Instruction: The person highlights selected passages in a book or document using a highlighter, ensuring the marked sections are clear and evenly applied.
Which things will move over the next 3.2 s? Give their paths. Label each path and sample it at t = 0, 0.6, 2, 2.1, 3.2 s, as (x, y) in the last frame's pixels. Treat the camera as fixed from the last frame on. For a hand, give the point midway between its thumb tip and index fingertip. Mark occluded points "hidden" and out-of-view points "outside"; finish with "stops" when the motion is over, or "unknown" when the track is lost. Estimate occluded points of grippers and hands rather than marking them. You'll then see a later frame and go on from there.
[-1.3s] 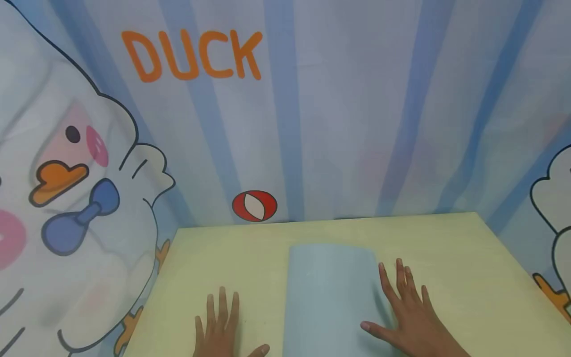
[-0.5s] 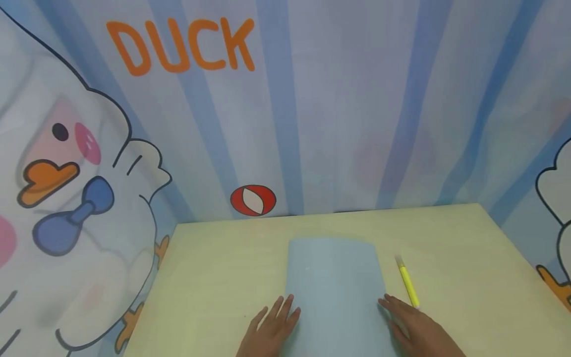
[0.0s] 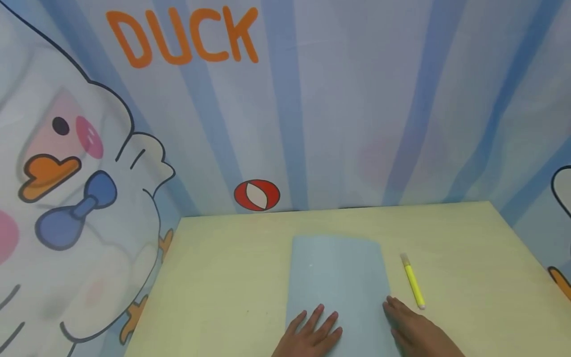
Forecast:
left hand: (335, 335) (342, 343) (330, 336) (328, 335) (289, 333)
right hand: (377, 308) (382, 310) (381, 317) (382, 317) (372, 324)

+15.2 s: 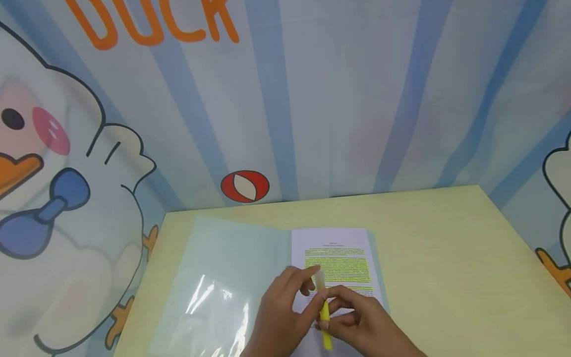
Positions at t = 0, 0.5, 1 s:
yellow highlighter: (325, 313) (332, 322) (330, 325)
clear highlighter cap: (319, 281) (310, 310) hidden
left hand: (321, 273) (316, 299) (312, 312)
right hand: (315, 300) (319, 313) (326, 319)

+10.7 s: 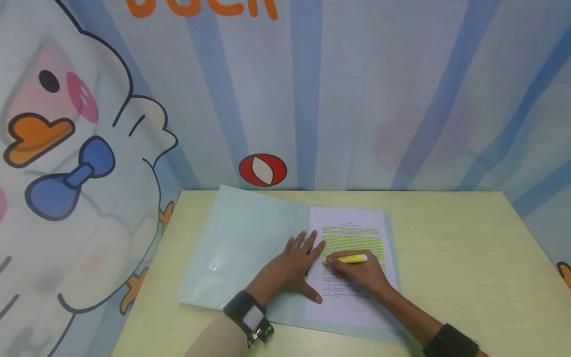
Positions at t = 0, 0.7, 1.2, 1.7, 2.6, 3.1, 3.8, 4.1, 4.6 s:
yellow highlighter: (348, 259) (348, 259) (349, 258) (350, 258) (354, 258) (358, 258) (360, 258) (363, 258) (366, 258)
right hand: (324, 253) (325, 252) (325, 252) (326, 253) (331, 253) (334, 253) (337, 253) stops

